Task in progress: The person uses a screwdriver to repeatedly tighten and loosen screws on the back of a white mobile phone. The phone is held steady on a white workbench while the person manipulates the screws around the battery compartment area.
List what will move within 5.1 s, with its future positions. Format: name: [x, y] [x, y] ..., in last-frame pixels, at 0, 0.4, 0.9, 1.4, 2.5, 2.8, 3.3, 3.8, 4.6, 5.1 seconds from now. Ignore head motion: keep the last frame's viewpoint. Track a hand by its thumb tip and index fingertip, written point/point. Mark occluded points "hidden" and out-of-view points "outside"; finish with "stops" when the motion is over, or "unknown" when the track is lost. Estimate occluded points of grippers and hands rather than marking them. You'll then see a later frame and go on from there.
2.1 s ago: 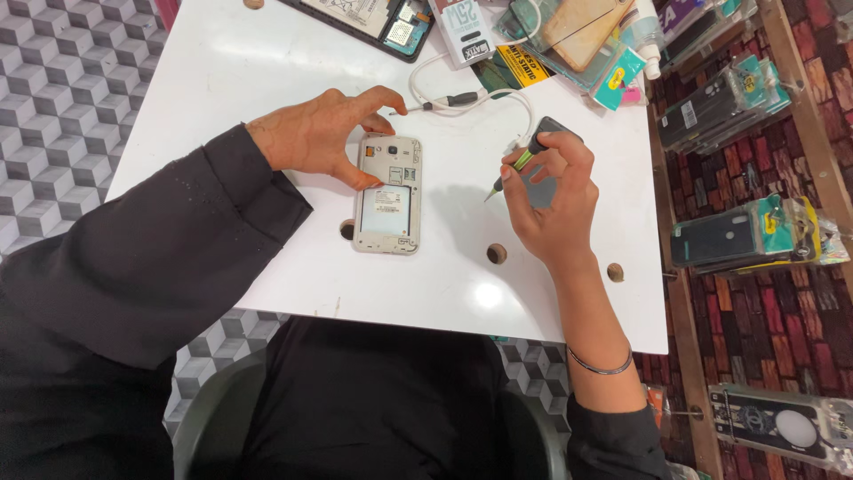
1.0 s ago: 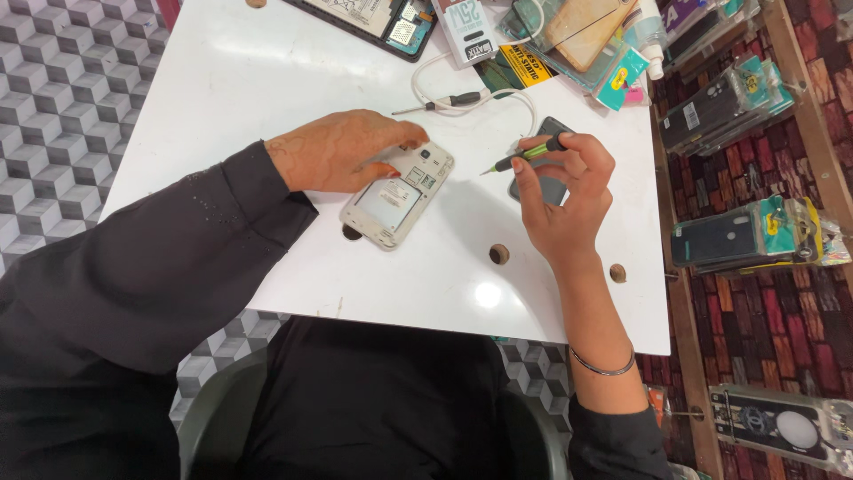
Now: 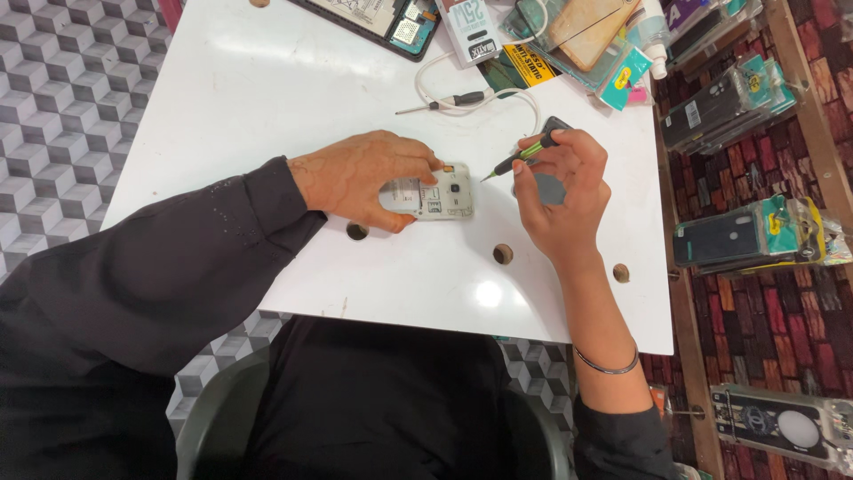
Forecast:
green and black precision screwdriver: [520, 157] [520, 172] [515, 178] [512, 181] [508, 178] [512, 179] [516, 176] stops
right hand: [520, 162]/[559, 134] [516, 177]/[566, 146] [512, 178]/[556, 148] [493, 193]/[548, 156] [510, 184]/[538, 153] [509, 185]/[554, 151] [519, 174]/[562, 143] [523, 177]/[568, 158] [527, 173]/[562, 146] [528, 173]/[568, 149]

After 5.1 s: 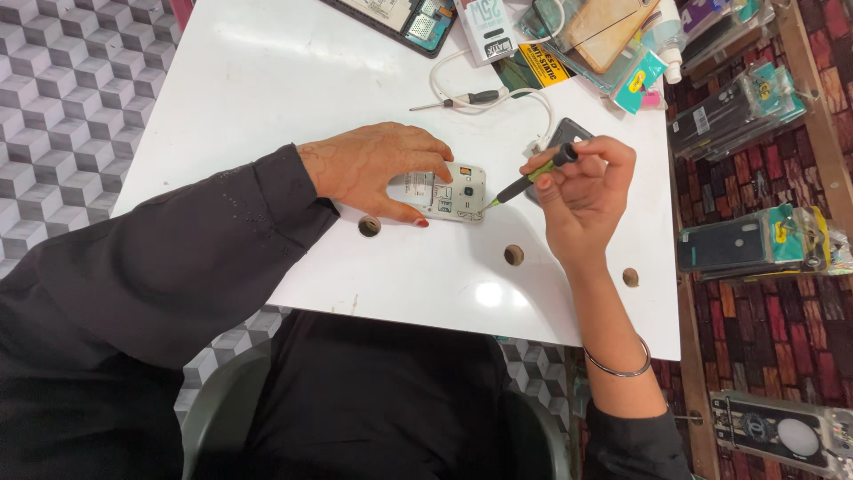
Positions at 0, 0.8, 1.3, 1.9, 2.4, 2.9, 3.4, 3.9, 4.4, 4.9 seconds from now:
green and black precision screwdriver: [529, 177] [457, 146] [493, 166] [556, 145] [555, 122] [541, 156] [523, 166] [521, 166] [521, 178] [522, 175]
left hand: [420, 222]/[443, 181] [420, 224]/[444, 182] [420, 224]/[444, 181] [420, 223]/[443, 182] [423, 128]/[388, 139] [399, 95]/[355, 133] [426, 172]/[359, 169] [420, 106]/[427, 119] [403, 200]/[432, 137] [359, 233]/[397, 155]
right hand: [538, 174]/[579, 152] [506, 169]/[532, 129] [495, 183]/[498, 176] [553, 151]/[565, 135] [529, 164]/[630, 112] [508, 183]/[589, 119] [497, 198]/[554, 131] [494, 198]/[553, 127] [508, 183]/[554, 145] [516, 180]/[560, 147]

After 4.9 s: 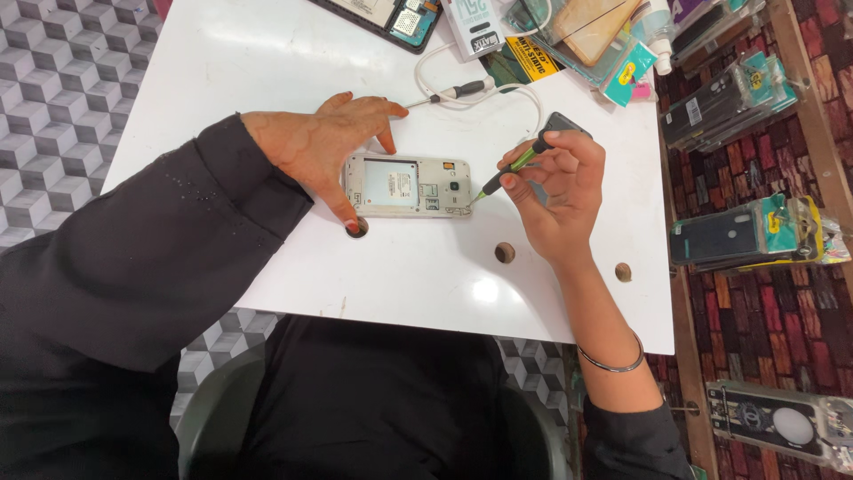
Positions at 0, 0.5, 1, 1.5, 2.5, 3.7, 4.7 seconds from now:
white phone with back cover removed: [407, 187] [422, 176] stops
green and black precision screwdriver: [510, 169] [525, 156] [529, 159] [526, 158] [528, 162] stops
left hand: [349, 232]/[386, 151] [371, 218]/[394, 142] [373, 218]/[402, 124] [375, 216]/[407, 111] [374, 212]/[405, 141] stops
right hand: [505, 174]/[548, 139] [522, 157]/[564, 130] [526, 158]/[573, 133] [528, 156]/[571, 129] [526, 162]/[576, 134] [537, 160]/[580, 140] [523, 169]/[577, 141]

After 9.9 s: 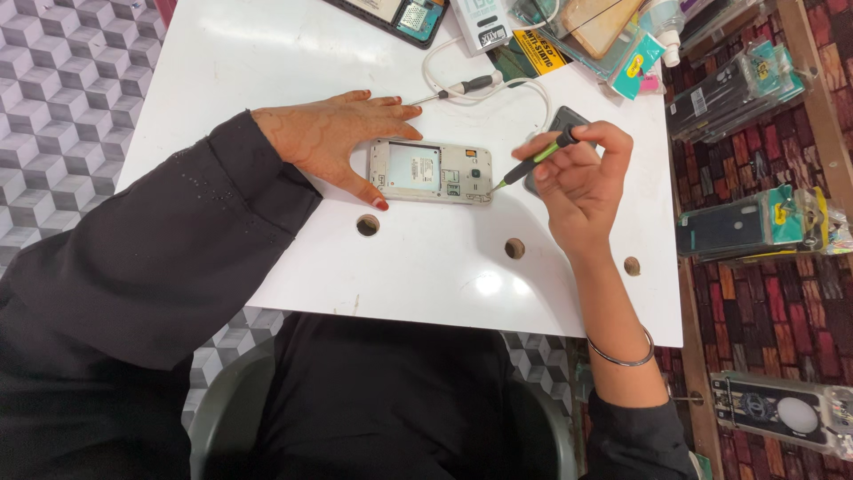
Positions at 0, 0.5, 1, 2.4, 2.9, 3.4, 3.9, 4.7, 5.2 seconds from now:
right hand: [534, 168]/[578, 139] [527, 172]/[580, 138] [527, 168]/[581, 138] [513, 171]/[570, 124] [522, 170]/[579, 127] [517, 174]/[569, 130] [529, 155]/[590, 102] [533, 156]/[592, 121] [521, 165]/[576, 132]

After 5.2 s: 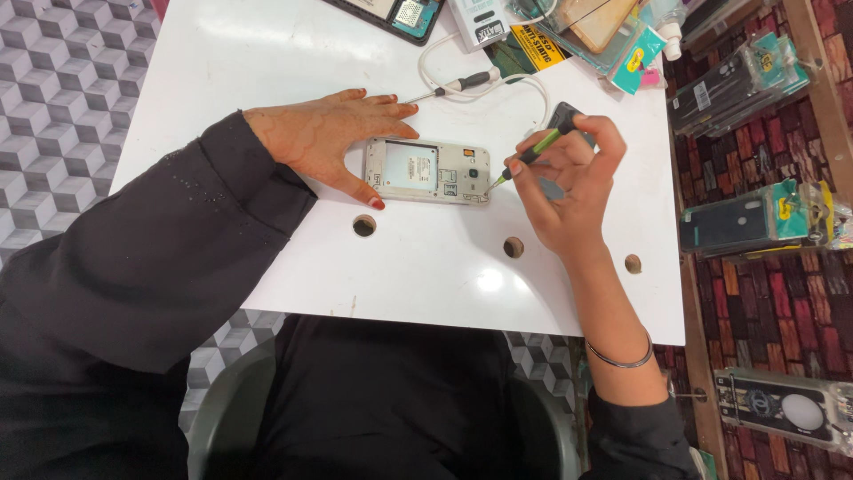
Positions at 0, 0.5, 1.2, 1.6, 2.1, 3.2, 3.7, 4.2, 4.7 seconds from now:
green and black precision screwdriver: [532, 153] [517, 136] [512, 141] [529, 133] [538, 147] [526, 152] [524, 153] [524, 154] [518, 160]
left hand: [374, 208]/[411, 134] [444, 222]/[473, 197] [446, 222]/[478, 216] [444, 222]/[474, 218] [432, 209]/[469, 196] [425, 208]/[469, 195] [444, 215]/[470, 196] stops
right hand: [518, 163]/[574, 128] [498, 164]/[554, 87] [498, 165]/[540, 84] [503, 149]/[566, 75] [505, 162]/[588, 105] [496, 170]/[561, 106] [500, 169]/[560, 114] [499, 171]/[560, 116] [495, 189]/[551, 129]

